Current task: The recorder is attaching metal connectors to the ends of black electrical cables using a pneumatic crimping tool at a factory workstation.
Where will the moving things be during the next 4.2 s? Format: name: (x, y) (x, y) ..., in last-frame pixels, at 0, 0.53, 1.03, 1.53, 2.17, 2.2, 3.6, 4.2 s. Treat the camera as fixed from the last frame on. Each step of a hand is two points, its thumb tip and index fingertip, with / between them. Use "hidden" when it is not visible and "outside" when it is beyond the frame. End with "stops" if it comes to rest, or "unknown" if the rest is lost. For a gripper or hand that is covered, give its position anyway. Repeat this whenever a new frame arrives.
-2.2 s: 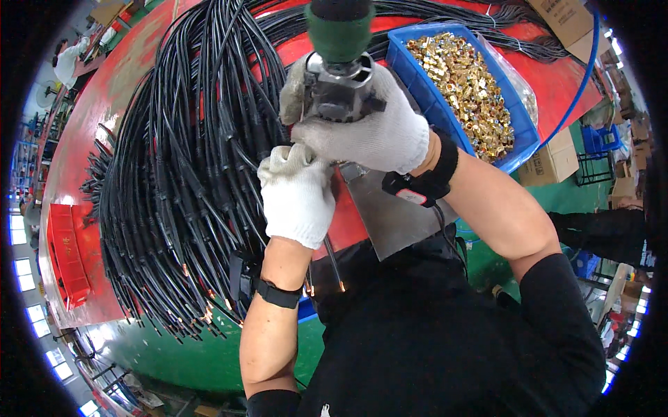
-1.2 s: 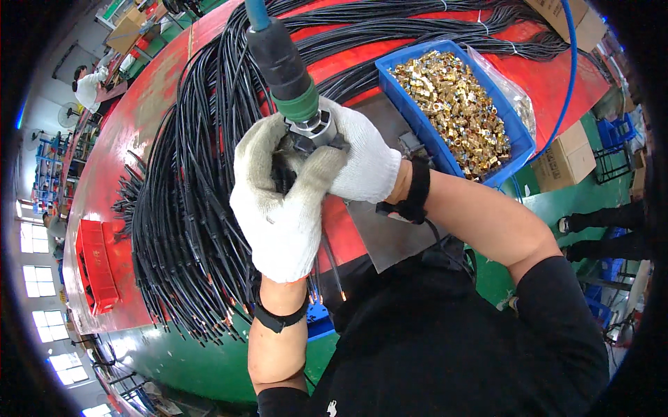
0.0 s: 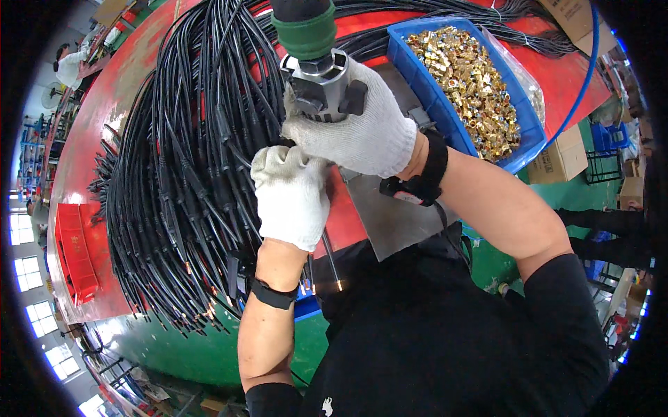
pneumatic tool with green collar: (315, 65) (322, 72) (322, 72) outside (491, 28) (494, 29) (511, 70) (511, 70)
black cable with rubber boot: (245, 161) (245, 163) (246, 163) hidden hidden hidden (350, 127) (359, 83)
left hand: (318, 176)/(324, 161) (316, 171)/(322, 161) (316, 169)/(324, 160) (333, 128)/(290, 65) (458, 104)/(408, 25) (458, 105)/(408, 25) (329, 145)/(326, 130) (328, 114)/(330, 94)
right hand: (287, 135)/(284, 91) (292, 134)/(281, 89) (289, 135)/(285, 93) (351, 50)/(360, 8) (398, 104)/(402, 41) (400, 104)/(404, 41) (429, 103)/(407, 88) (387, 62)/(364, 80)

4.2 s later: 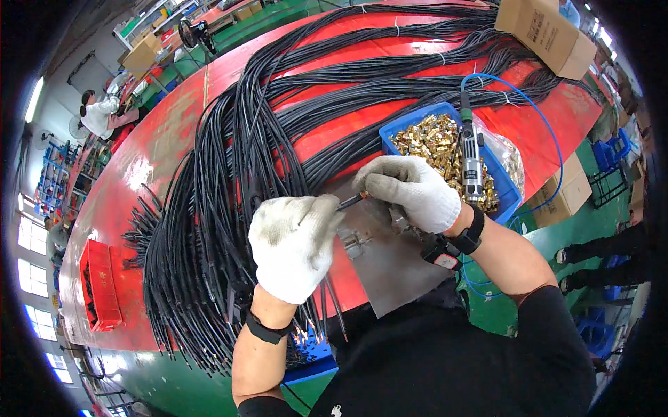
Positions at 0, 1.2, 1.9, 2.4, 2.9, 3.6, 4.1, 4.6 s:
pneumatic tool with green collar: (471, 154) (471, 154) (473, 156) (502, 145) (423, 139) (352, 189) (327, 207) (343, 199)
black cable with rubber boot: (348, 202) (339, 192) (335, 246) (341, 244) (341, 244) (343, 244) (280, 244) (280, 245)
left hand: (332, 217)/(332, 205) (328, 208)/(324, 199) (326, 257)/(328, 246) (332, 253)/(332, 249) stops
right hand: (366, 182)/(355, 191) (357, 170)/(344, 175) (470, 167)/(488, 135) (505, 142)/(489, 136) (419, 123)/(401, 113) (325, 212)/(321, 186) (309, 246)/(299, 217) (312, 231)/(309, 206)

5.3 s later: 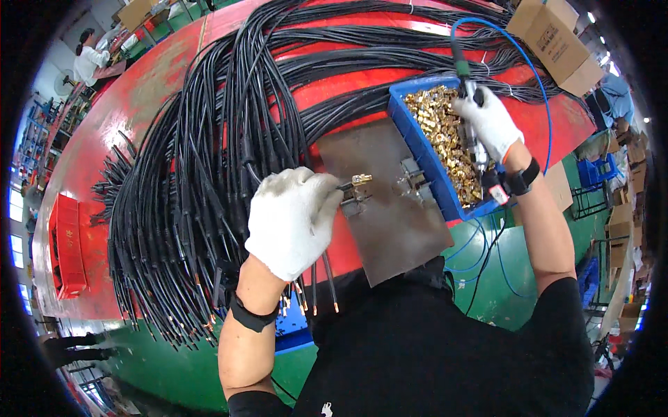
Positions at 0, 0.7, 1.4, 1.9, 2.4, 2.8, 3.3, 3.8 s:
pneumatic tool with green collar: (472, 117) (478, 131) stops
black cable with rubber boot: (345, 186) (361, 168) (352, 147) (353, 122) (365, 128) (341, 149) (339, 167) (359, 165)
left hand: (333, 196)/(332, 187) (350, 179)/(354, 161) (346, 158)/(352, 138) (277, 158)/(265, 104) (339, 146)/(338, 112) (341, 171)/(348, 132) (340, 184)/(349, 146) (362, 179)/(370, 136)
right hand: (452, 102)/(462, 98) (378, 147)/(366, 149) (378, 113)/(354, 126) (435, 82)/(409, 90) (444, 110)/(419, 93) (427, 141)/(415, 120) (416, 165)/(406, 145) (404, 167)/(399, 151)

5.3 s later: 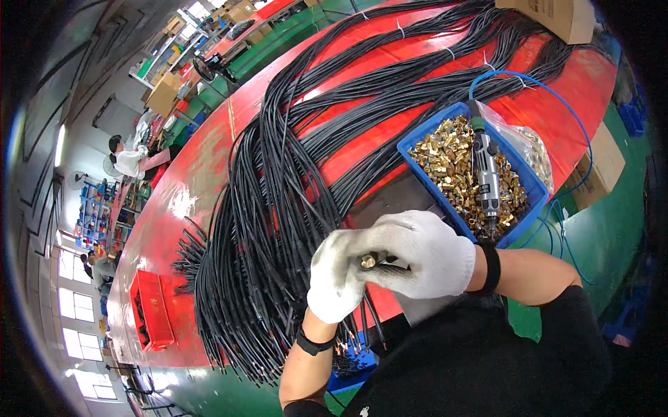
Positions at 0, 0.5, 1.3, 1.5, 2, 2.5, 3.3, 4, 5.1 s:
black cable with rubber boot: (367, 261) (379, 218) (376, 214) (401, 113) (401, 132) stops
black cable with rubber boot: hidden hidden hidden hidden hidden (299, 259) (314, 277) (389, 288) (372, 257)
left hand: (372, 267)/(361, 237) (367, 242)/(364, 218) (361, 239)/(354, 219) (286, 240)/(272, 220) (320, 293)/(306, 292) (293, 232)/(287, 231) (289, 199)/(295, 205) (384, 304)/(386, 275) (363, 268)/(364, 258)
right hand: (370, 267)/(355, 252) (374, 227)/(371, 207) (370, 189)/(372, 193) (409, 103)/(408, 122) (364, 293)/(364, 288) (369, 298)/(367, 291) (329, 319)/(334, 296) (388, 298)/(387, 290) (460, 184)/(446, 172)

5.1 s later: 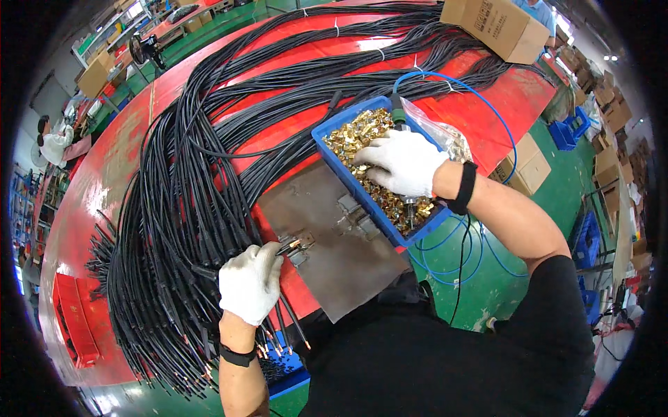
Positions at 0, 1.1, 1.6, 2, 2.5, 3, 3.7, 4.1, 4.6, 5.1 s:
pneumatic tool with green collar: (403, 129) (403, 129) (403, 129) (403, 129) (403, 129) (403, 129) (403, 129) (413, 154) (389, 129) (287, 180)
black cable with rubber boot: (284, 248) (285, 242) (213, 277) (214, 279) (215, 276) (218, 278) (221, 276) stops
brass connector: hidden (302, 229) (298, 230) (299, 233) (296, 242) (294, 245) (288, 246) (297, 245) stops
left hand: (276, 261)/(276, 249) (274, 263)/(279, 233) (274, 264)/(280, 232) (276, 264)/(284, 233) (278, 258)/(278, 247) (276, 264)/(278, 255) (281, 260)/(283, 253) stops
right hand: (377, 174)/(363, 162) (314, 228)/(301, 219) (309, 227)/(295, 218) (311, 228)/(298, 221) (307, 240)/(298, 233) (302, 241)/(295, 238) (307, 240)/(309, 229) (400, 162)/(406, 122) (388, 95)/(356, 79) (256, 208)/(253, 187)

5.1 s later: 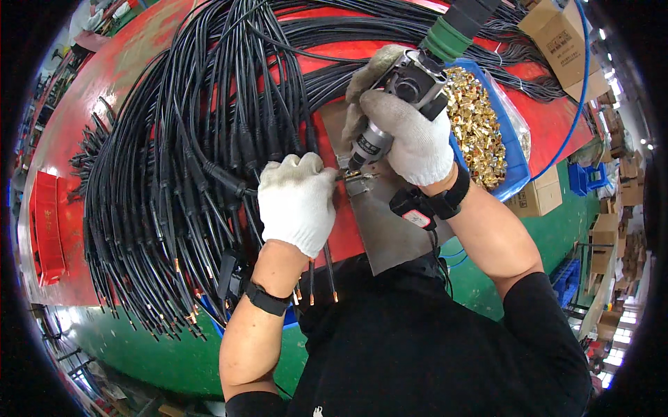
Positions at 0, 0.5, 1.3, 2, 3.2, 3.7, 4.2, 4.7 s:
pneumatic tool with green collar: (412, 85) (378, 103) (361, 91) (376, 98) (495, 125) stops
black cable with rubber boot: (245, 190) (245, 190) (246, 188) (245, 190) (374, 175) (385, 175) (348, 175) (407, 154)
brass connector: (353, 174) (353, 174) (352, 173) hidden (393, 166) (397, 168) (428, 150) (492, 159)
left hand: (327, 186)/(331, 178) (322, 186)/(326, 180) (324, 186)/(328, 177) (322, 184)/(324, 179) (360, 189)/(360, 175) (365, 195)/(370, 175) (258, 178)/(276, 140) (324, 166)/(324, 146)
right hand: (364, 102)/(366, 75) (322, 160)/(316, 121) (321, 151)/(313, 126) (315, 155)/(313, 113) (454, 124)/(440, 111) (409, 152)/(381, 161) (445, 132)/(411, 139) (497, 167)/(497, 152)

